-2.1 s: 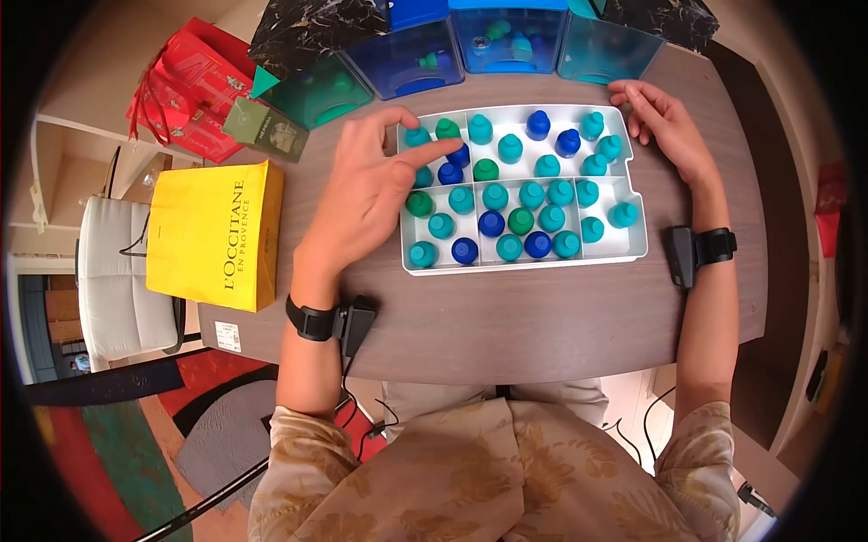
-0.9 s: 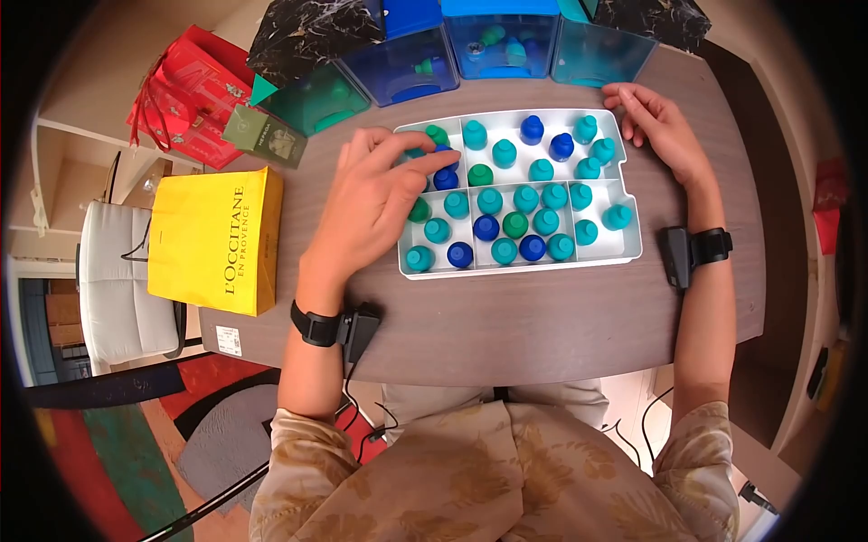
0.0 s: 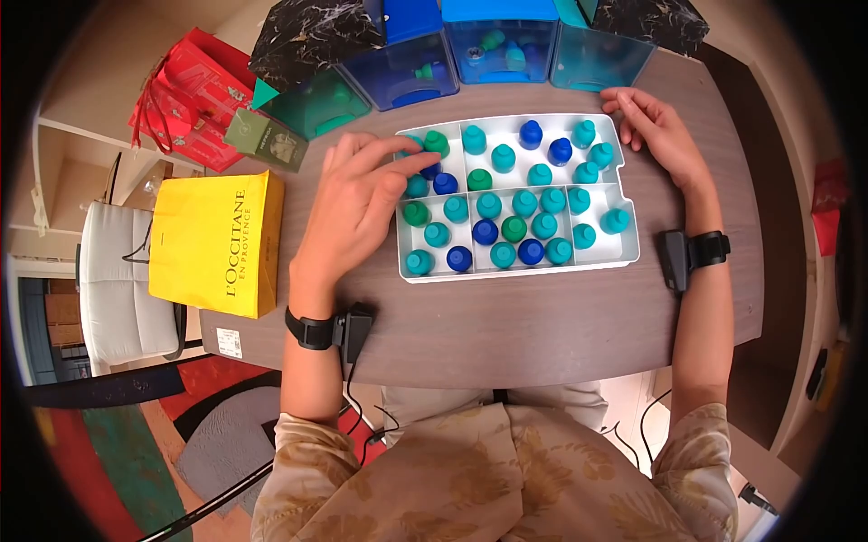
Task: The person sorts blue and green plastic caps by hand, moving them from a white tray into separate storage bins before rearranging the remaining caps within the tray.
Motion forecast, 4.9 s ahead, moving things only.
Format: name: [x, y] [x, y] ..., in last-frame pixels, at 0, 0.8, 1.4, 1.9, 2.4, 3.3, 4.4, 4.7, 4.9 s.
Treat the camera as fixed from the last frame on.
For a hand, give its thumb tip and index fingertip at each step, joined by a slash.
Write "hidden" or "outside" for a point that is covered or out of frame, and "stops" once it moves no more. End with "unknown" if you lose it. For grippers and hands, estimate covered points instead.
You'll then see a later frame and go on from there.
left hand: [412, 175]/[427, 154] [394, 170]/[411, 135] [392, 174]/[415, 144] [403, 179]/[419, 143] [405, 186]/[424, 145] [377, 167]/[414, 141] [367, 151]/[395, 130] [391, 166]/[416, 134] [400, 171]/[421, 137]

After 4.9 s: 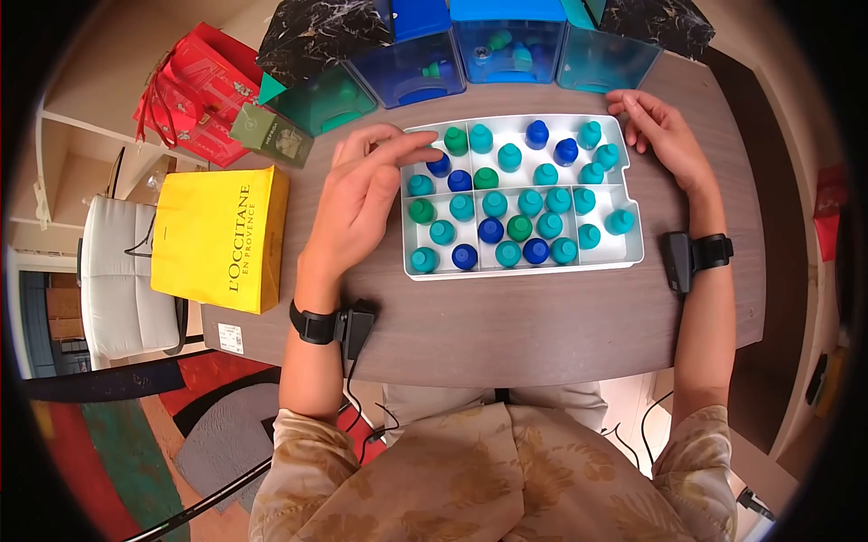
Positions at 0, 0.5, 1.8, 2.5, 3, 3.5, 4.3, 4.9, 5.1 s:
left hand: [408, 167]/[429, 134] [388, 154]/[413, 125] [370, 126]/[404, 123] [484, 131]/[482, 143] [295, 109]/[367, 111] [316, 104]/[375, 121] stops
right hand: [625, 97]/[607, 101] [625, 97]/[608, 101] [623, 99]/[607, 104] [624, 100]/[608, 102] [622, 107]/[609, 98] [612, 149]/[593, 96] [624, 109]/[601, 132] [622, 111]/[594, 129] [619, 118]/[597, 126]

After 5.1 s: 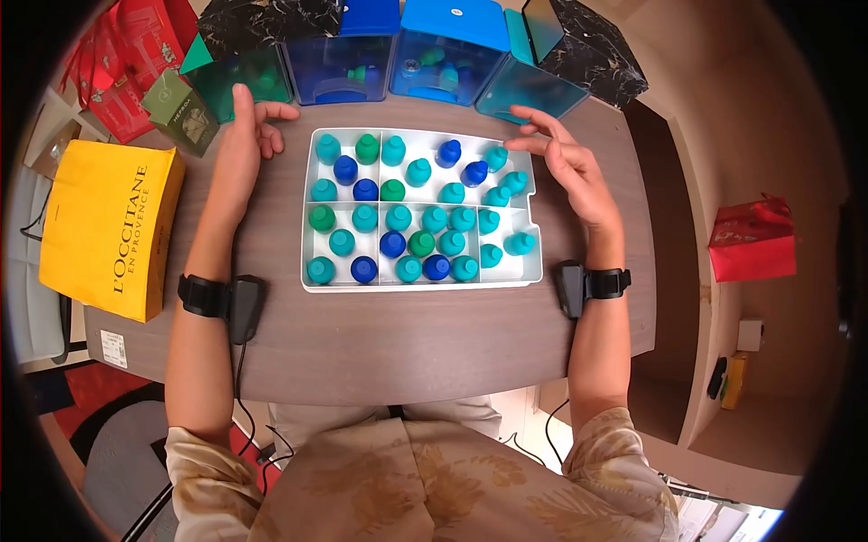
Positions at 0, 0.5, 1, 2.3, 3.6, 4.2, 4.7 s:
left hand: [239, 86]/[294, 118] [240, 86]/[293, 119] [242, 85]/[296, 117] [309, 131]/[313, 139] [312, 128]/[314, 140] [318, 138]/[314, 168] [323, 155]/[318, 167]
right hand: [539, 149]/[513, 154] [521, 179]/[524, 170] [543, 139]/[534, 139] [532, 133]/[509, 150] [529, 131]/[507, 151] [530, 137]/[520, 183] [530, 137]/[523, 186]

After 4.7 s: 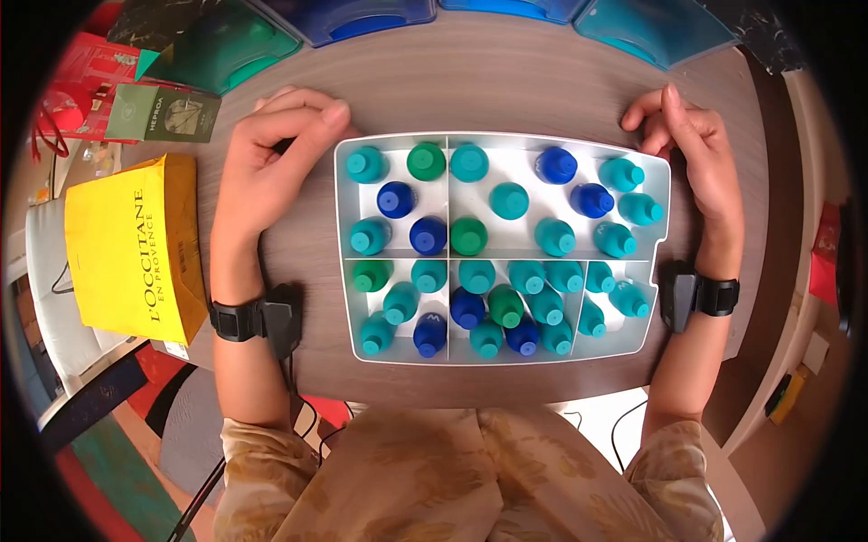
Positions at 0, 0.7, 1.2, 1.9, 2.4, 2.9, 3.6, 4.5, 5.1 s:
left hand: [345, 122]/[345, 136] [347, 131]/[340, 135] [217, 134]/[336, 119] [544, 373]/[478, 189] [141, 170]/[338, 140] [488, 355]/[489, 209] [517, 322]/[465, 202] [275, 57]/[330, 88] [287, 62]/[341, 96]
right hand: [665, 90]/[647, 155] [663, 93]/[646, 155] [664, 94]/[645, 152] [669, 100]/[641, 148] [672, 97]/[644, 150] [672, 99]/[642, 150] [673, 100]/[642, 146] [666, 97]/[634, 139] [667, 102]/[638, 146]

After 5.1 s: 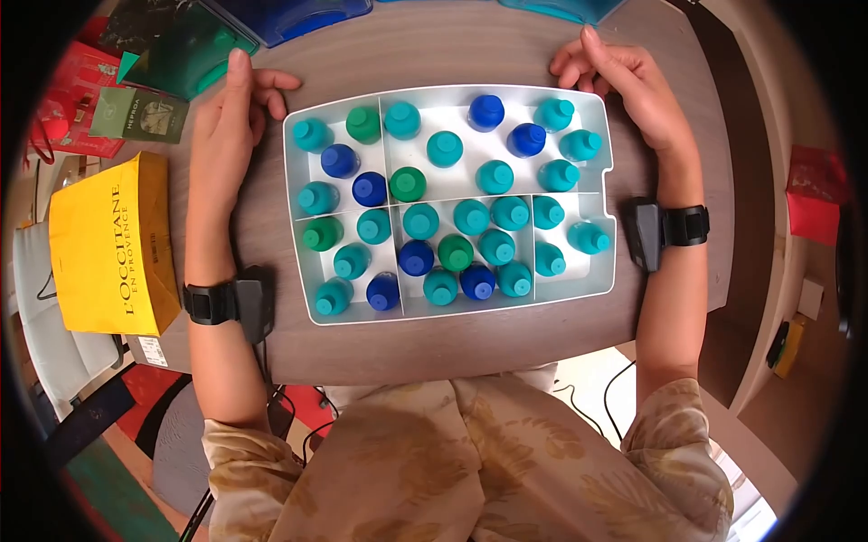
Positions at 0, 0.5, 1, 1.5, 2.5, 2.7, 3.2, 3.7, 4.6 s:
small teal capped bottle: [420, 220] [420, 220] [420, 220] [420, 220] [420, 220] [421, 217] [413, 213] [416, 201] [416, 201]
left hand: [243, 52]/[291, 83] [243, 50]/[291, 86] [238, 50]/[287, 88] [242, 50]/[291, 85] [354, 233]/[383, 212] [378, 242]/[400, 221] [386, 240]/[398, 224] [387, 284]/[407, 250] [421, 365]/[437, 224]

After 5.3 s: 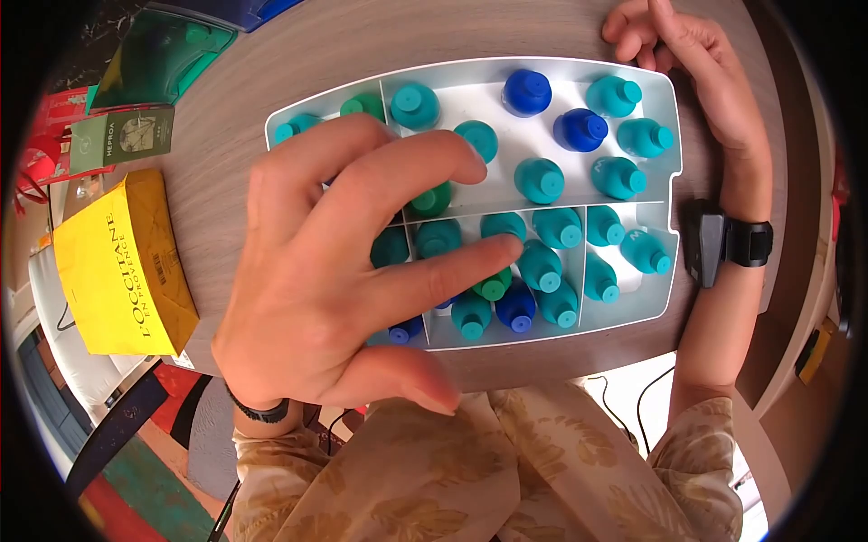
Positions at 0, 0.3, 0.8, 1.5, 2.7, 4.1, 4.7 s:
left hand: [457, 460]/[464, 242] [449, 478]/[465, 260] [453, 466]/[457, 289] [410, 494]/[438, 299] [425, 467]/[425, 294] [423, 410]/[413, 262] [417, 442]/[414, 301]
right hand: outside/[623, 52] outside/[622, 51] outside/[621, 50] outside/[622, 52] outside/[621, 53] [657, 10]/[639, 70] [656, 1]/[639, 66]

